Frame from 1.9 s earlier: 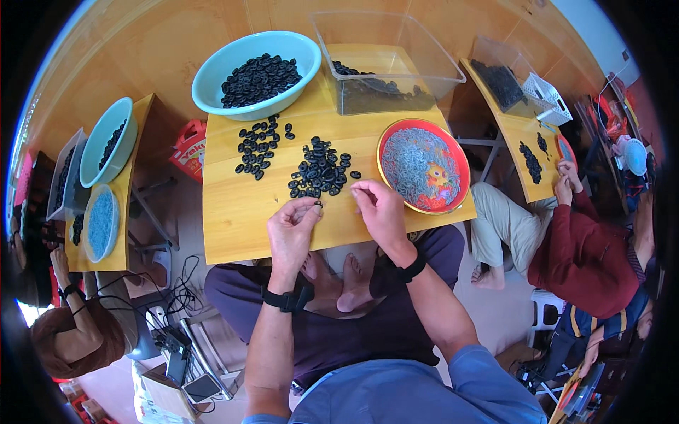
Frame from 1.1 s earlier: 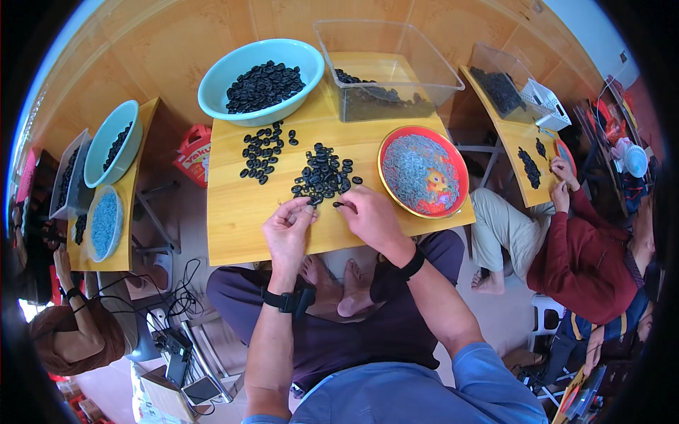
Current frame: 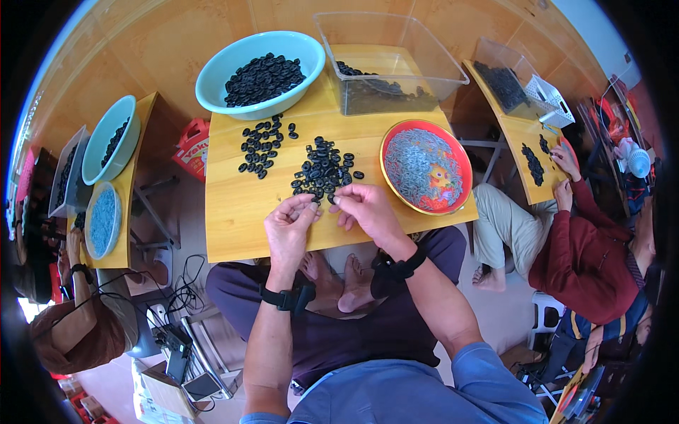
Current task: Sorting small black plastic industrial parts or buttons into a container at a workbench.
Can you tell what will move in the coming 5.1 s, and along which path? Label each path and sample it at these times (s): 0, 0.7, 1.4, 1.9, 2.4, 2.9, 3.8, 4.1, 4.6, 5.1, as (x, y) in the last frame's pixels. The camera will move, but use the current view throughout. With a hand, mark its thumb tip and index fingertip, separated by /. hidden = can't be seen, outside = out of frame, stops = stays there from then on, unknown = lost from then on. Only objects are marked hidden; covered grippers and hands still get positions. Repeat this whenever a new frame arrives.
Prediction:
black oval plastic part: (316, 200) (320, 204) (320, 205) (322, 205) (324, 205) (324, 204) (328, 210) (331, 215) stops
black oval plastic part: (332, 198) (329, 208) (333, 206) (335, 204) (329, 204) (329, 203) (329, 207) (333, 214) stops
left hand: (314, 205)/(312, 197) (319, 210)/(317, 201) (318, 210)/(317, 201) (319, 209)/(318, 202) (321, 210)/(321, 202) (322, 206)/(321, 201) (329, 213)/(326, 203) (341, 223)/(333, 208) (337, 224)/(327, 218) (339, 218)/(331, 212)
right hand: (337, 199)/(331, 200) (333, 214)/(332, 207) (338, 206)/(333, 201) (342, 200)/(333, 196) (337, 205)/(331, 197) (335, 203)/(331, 198) (336, 205)/(332, 200) (338, 207)/(336, 197) stops

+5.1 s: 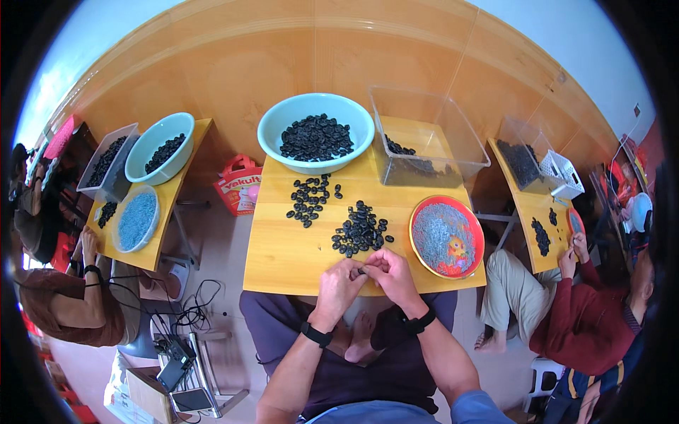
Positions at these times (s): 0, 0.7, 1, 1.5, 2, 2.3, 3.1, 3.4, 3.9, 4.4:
black oval plastic part: hidden hidden hidden hidden (344, 255) (335, 259) (343, 253) (338, 252) (329, 252) (330, 250)
left hand: (365, 274)/(360, 268) (328, 254)/(326, 250) (328, 253)/(326, 251) (334, 257)/(331, 255) (340, 263)/(337, 254) (338, 266)/(335, 251) (343, 256)/(341, 250) (337, 244)/(334, 243) (323, 251)/(327, 251) (326, 254)/(328, 250)
right hand: (364, 267)/(368, 263) (365, 223)/(363, 222) (375, 213)/(373, 211) (380, 250)/(385, 238) (376, 252)/(378, 247) (371, 255)/(371, 249) (371, 258)/(371, 251) (366, 258)/(366, 252) (404, 298)/(404, 293) (474, 255)/(473, 252)

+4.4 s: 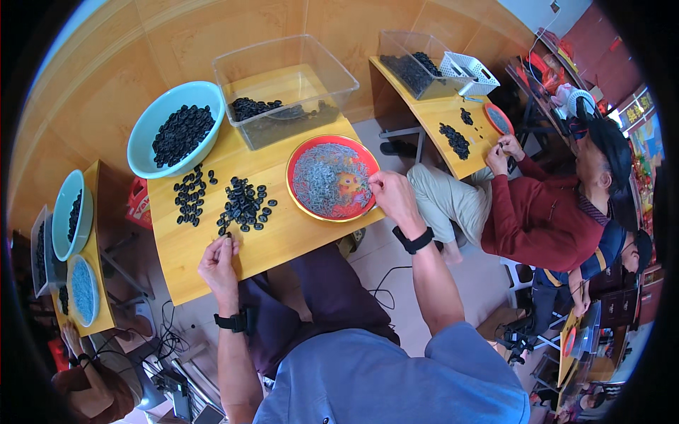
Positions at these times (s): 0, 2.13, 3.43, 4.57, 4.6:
black oval plastic part: (228, 235) (249, 238) stops
left hand: (226, 241)/(226, 236) (250, 244)/(247, 237) stops
right hand: (376, 184)/(375, 181) (259, 235)/(257, 230) (261, 239)/(259, 237) stops

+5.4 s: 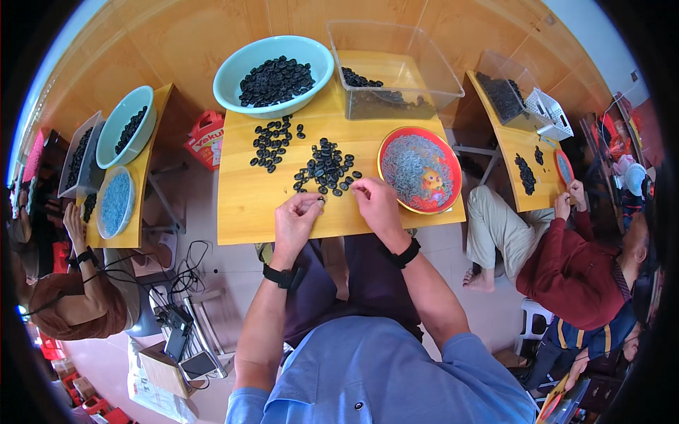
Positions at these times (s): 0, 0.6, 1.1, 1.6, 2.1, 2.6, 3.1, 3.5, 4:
black oval plastic part: (320, 198) (322, 198) (322, 196) (324, 197) (325, 197) (325, 197) (328, 205) (330, 212) (329, 213)
black oval plastic part: (337, 192) (341, 197) (342, 197) (336, 198) (334, 197) (333, 198) (334, 203) (336, 211) (334, 213)
left hand: (321, 202)/(319, 197) (321, 201)/(320, 196) (323, 200)/(322, 194) (323, 201)/(321, 196) (323, 201)/(321, 197) (326, 201)/(323, 197) (329, 209)/(325, 199) (334, 219)/(332, 202) (336, 220)/(329, 207)
right hand: (357, 188)/(356, 184) (346, 195)/(351, 195) (342, 193)/(339, 191) (336, 199)/(333, 194) (334, 198)/(332, 194) (334, 198)/(331, 194) (335, 200)/(333, 198) (336, 206)/(340, 200) (334, 209)/(338, 204)

